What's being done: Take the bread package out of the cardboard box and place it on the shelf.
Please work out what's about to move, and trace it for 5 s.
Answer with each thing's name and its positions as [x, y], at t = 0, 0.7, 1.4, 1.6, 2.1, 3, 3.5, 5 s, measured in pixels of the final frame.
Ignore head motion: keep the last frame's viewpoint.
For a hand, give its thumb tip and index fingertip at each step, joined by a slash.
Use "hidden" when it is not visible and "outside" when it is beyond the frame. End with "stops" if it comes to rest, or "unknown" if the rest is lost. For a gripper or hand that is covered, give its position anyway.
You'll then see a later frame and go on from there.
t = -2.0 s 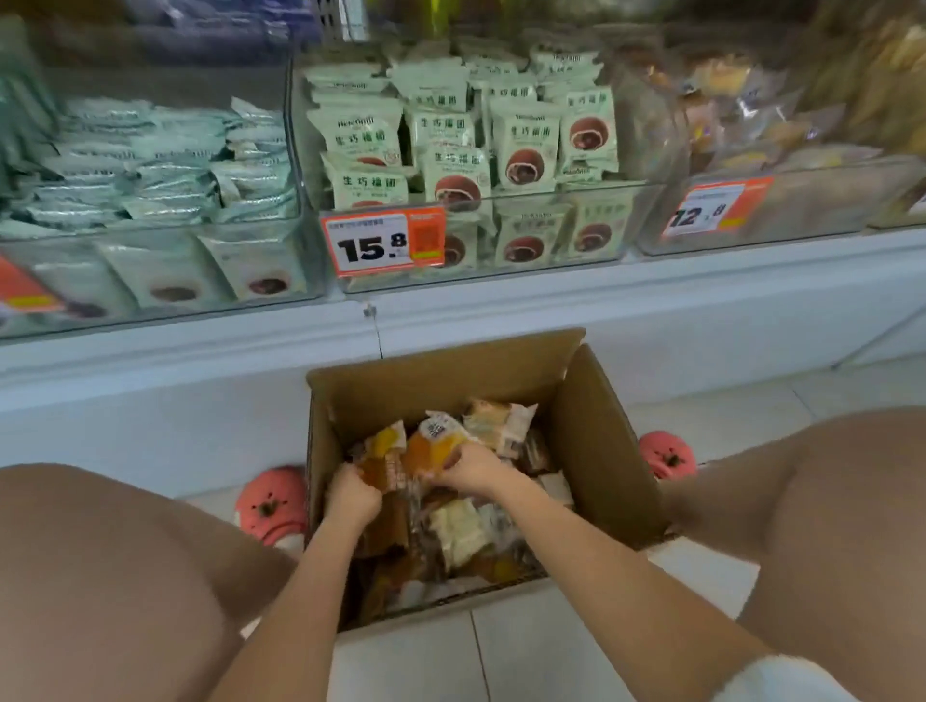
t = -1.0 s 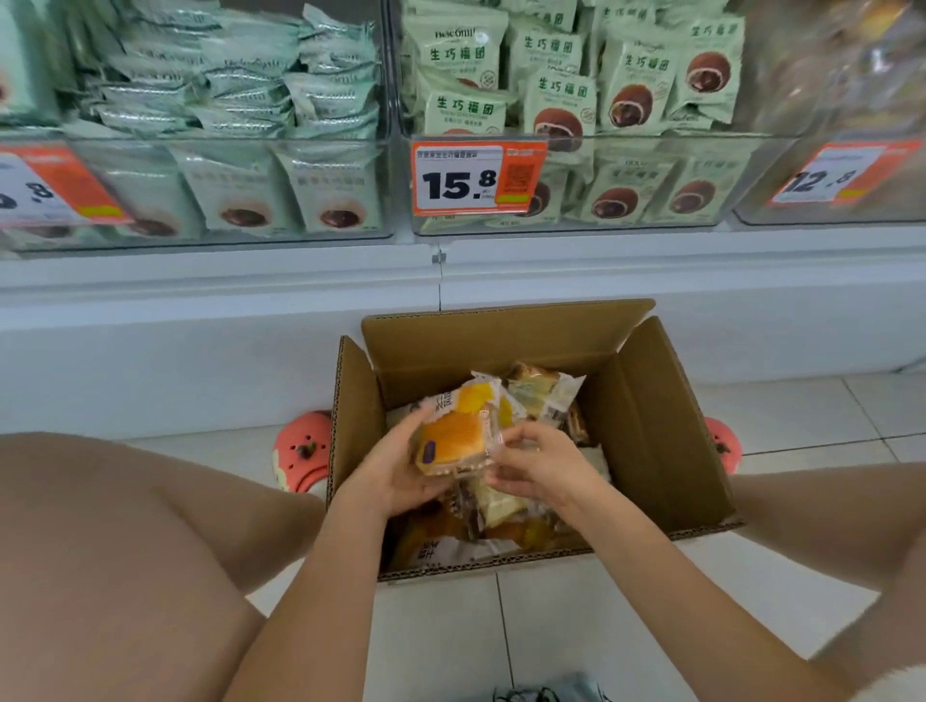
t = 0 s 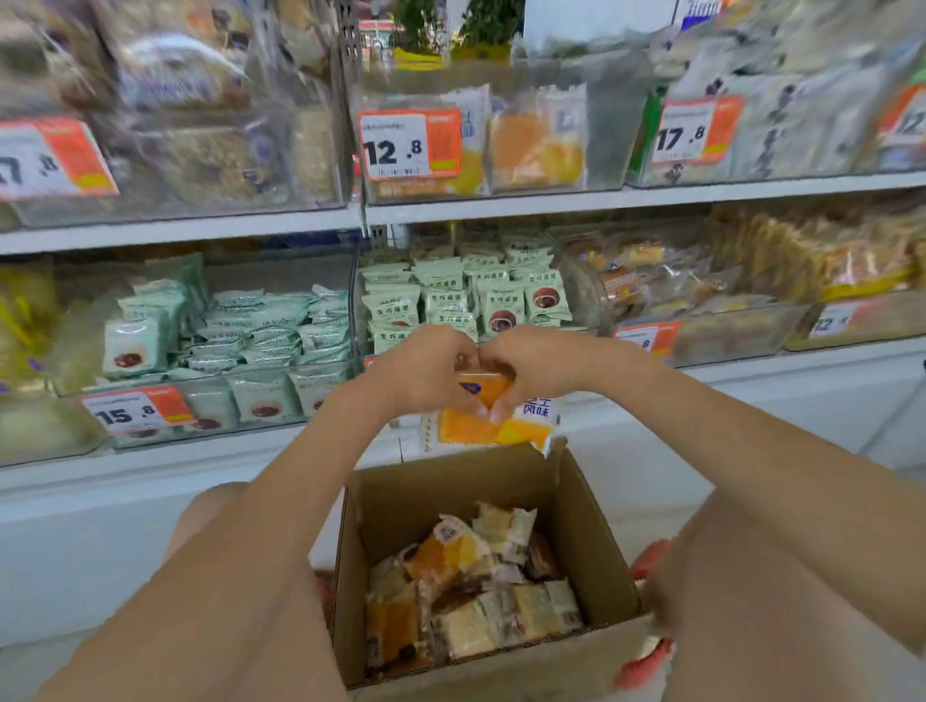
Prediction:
orange and white bread package: [489, 412] [551, 26] [538, 124] [538, 135] stops
left hand: [490, 415]/[471, 383] [427, 72]/[414, 99] [416, 91]/[406, 111] [415, 89]/[405, 109] [415, 88]/[406, 110] [462, 395]/[471, 378] [407, 592]/[414, 574] [408, 492]/[423, 505]
right hand: [482, 425]/[495, 390] [543, 45]/[561, 10] [526, 131]/[535, 121] [510, 70]/[498, 71] [553, 15]/[569, 22] [490, 341]/[486, 344] [468, 546]/[480, 531] [436, 526]/[440, 511]

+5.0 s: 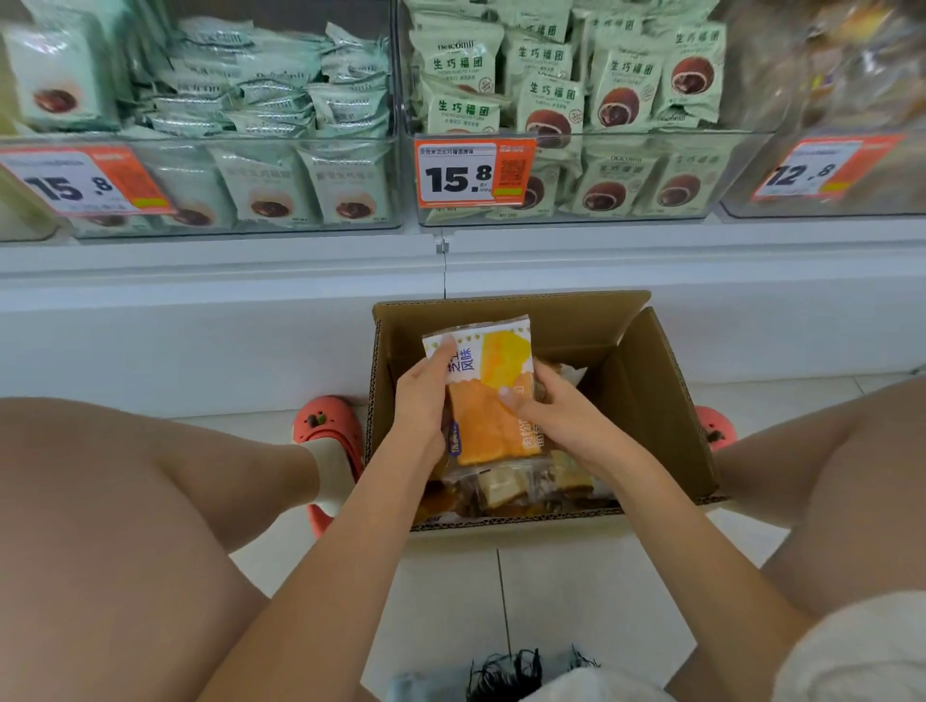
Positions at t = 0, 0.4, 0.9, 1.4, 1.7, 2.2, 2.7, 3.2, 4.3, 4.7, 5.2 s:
orange and white bread package: [485, 394] [522, 362] [524, 355] [738, 88] hidden outside outside hidden hidden hidden hidden
orange and white bread package: hidden hidden hidden hidden hidden hidden hidden hidden [576, 457] [531, 433] [505, 404]
left hand: [457, 339]/[472, 356] [540, 410]/[535, 404] [511, 401]/[503, 378] [632, 78]/[575, 35] outside outside outside outside [459, 444]/[459, 443] [494, 423]/[474, 422] [515, 447]/[507, 431]
right hand: [495, 385]/[494, 365] [527, 364]/[521, 352] [531, 335]/[521, 237] [635, 132]/[620, 71] unknown

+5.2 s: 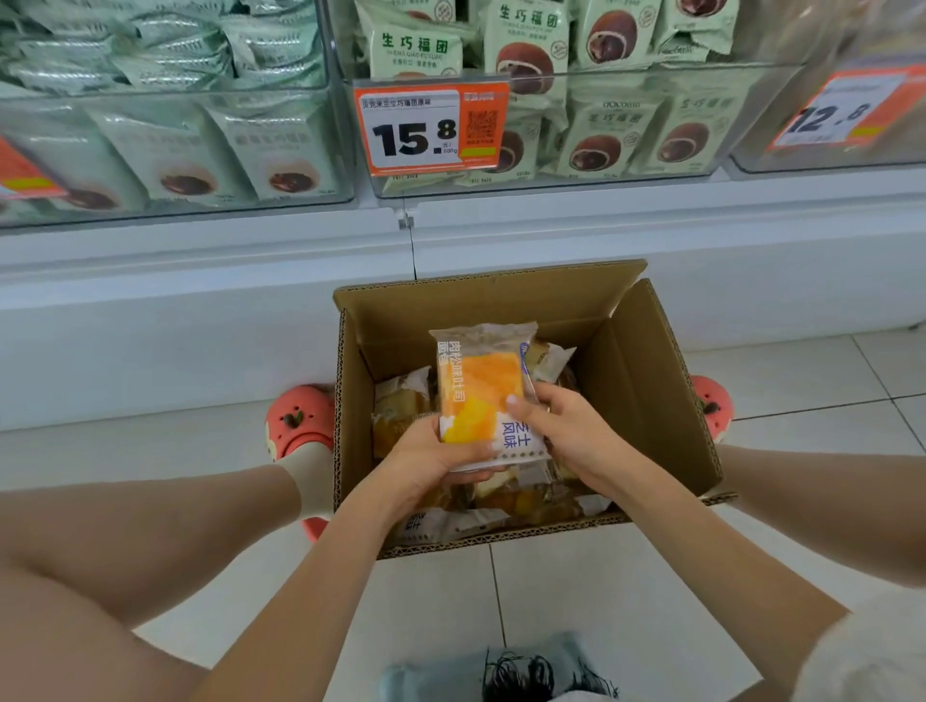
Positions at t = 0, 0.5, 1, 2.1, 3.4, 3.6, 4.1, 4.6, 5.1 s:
orange and white bread package: [488, 398] [542, 348] hidden outside outside hidden hidden hidden hidden
left hand: [499, 447]/[491, 426] [512, 274]/[524, 283] unknown
right hand: [505, 399]/[495, 399] [609, 316]/[547, 312] unknown

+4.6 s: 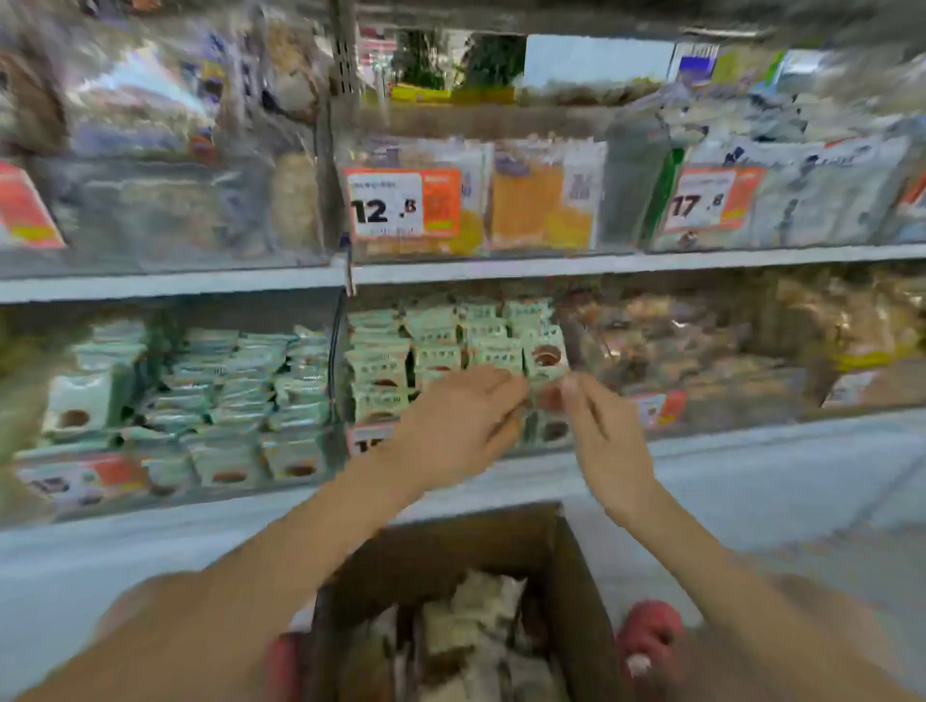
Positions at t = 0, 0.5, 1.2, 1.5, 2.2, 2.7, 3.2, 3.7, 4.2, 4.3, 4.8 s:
orange and white bread package: hidden outside outside [439, 667] [433, 541] [649, 77] [614, 116] [614, 190] [613, 214] [612, 214] [611, 207]
left hand: [515, 415]/[509, 414] outside/[387, 678] outside/[345, 684] [402, 671]/[367, 615] [431, 540]/[444, 531] [542, 165]/[528, 172] [527, 142]/[502, 185] [528, 144]/[504, 188] [529, 145]/[503, 192] [539, 145]/[507, 190] [455, 529]/[437, 534]
right hand: [563, 378]/[540, 408] outside/[485, 665] [396, 657]/[395, 657] [449, 607]/[456, 619] [447, 568]/[444, 550] [665, 58]/outside [606, 71]/[613, 68] [584, 141]/[607, 157] [561, 115]/[581, 150] [565, 104]/[588, 132] [470, 489]/[474, 494]

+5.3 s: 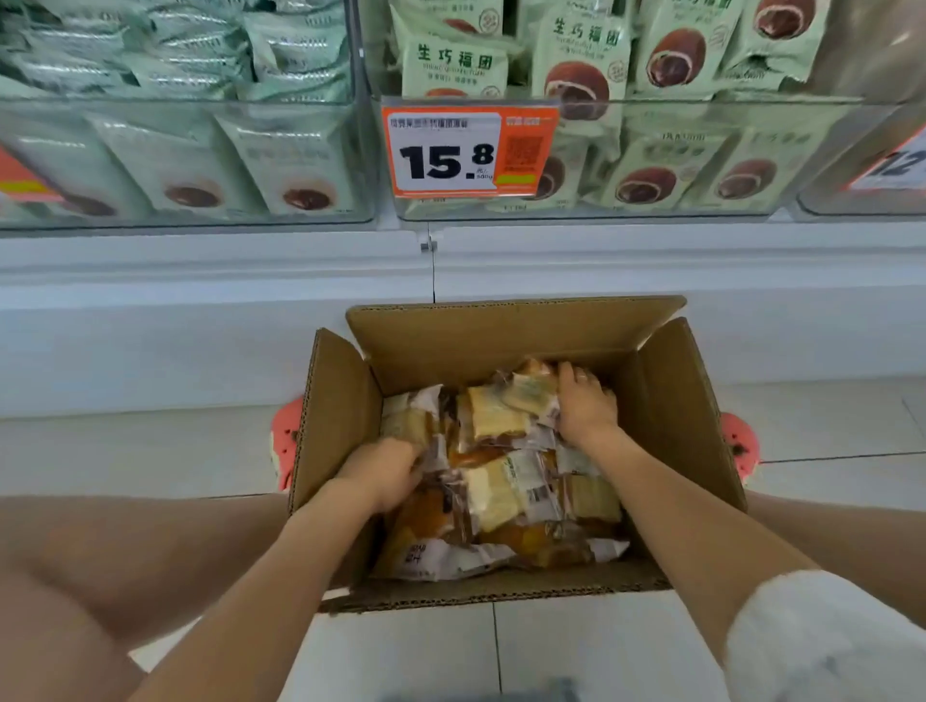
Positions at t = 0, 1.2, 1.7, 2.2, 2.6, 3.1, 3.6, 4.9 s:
orange and white bread package: [534, 394] [537, 414] [581, 460] [623, 422] outside hidden hidden hidden
left hand: [428, 461]/[419, 463] [501, 350]/[504, 368] [601, 388]/[588, 388] [588, 459]/[576, 434] [857, 178]/[761, 132] unknown
right hand: [559, 409]/[563, 361] [532, 455]/[540, 446] [611, 374]/[606, 388] [681, 351]/[668, 362] outside unknown

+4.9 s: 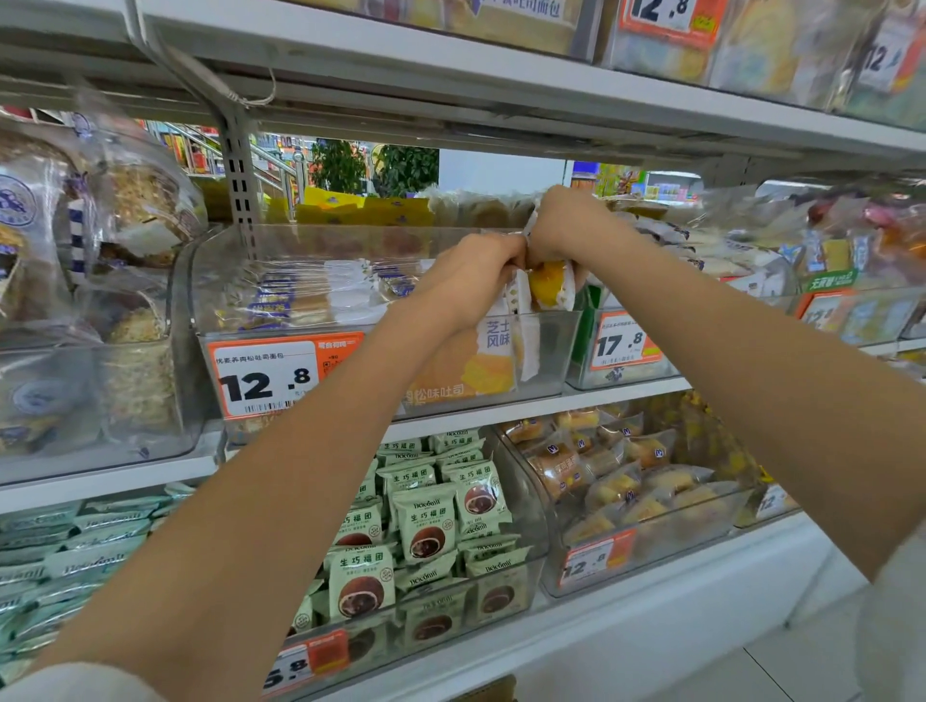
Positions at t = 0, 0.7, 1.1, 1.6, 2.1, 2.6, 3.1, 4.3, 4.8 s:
orange and white bread package: [527, 327] [523, 320] [533, 352] stops
orange and white bread package: [551, 278] [550, 299] [560, 343] stops
left hand: [502, 267]/[513, 274] [500, 262]/[506, 268] [509, 289]/[500, 314] [523, 296]/[507, 321] [539, 335]/[530, 322] outside outside outside outside
right hand: [533, 243]/[548, 220] [518, 260]/[551, 267] [490, 225]/[490, 296] [476, 223]/[493, 304] [511, 261]/[499, 326] outside outside outside outside

